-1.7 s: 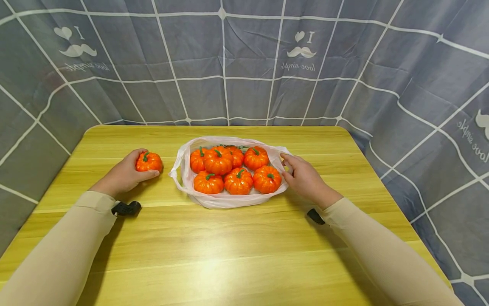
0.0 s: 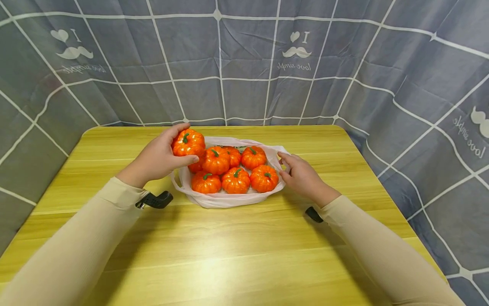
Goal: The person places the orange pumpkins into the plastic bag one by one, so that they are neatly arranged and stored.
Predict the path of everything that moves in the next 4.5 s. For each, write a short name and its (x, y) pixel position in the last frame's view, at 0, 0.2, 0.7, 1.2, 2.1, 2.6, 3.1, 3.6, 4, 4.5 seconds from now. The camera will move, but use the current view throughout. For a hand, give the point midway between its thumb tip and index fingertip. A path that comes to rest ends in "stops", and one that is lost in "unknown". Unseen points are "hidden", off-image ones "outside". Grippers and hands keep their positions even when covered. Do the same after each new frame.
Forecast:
small orange pumpkin: (189, 144) (208, 145) (244, 148) (256, 155) (253, 157) (252, 157) stops
left hand: (192, 141) (211, 142) (247, 145) (258, 152) (254, 154) (252, 155) (249, 153) (247, 153) (243, 149) (212, 145)

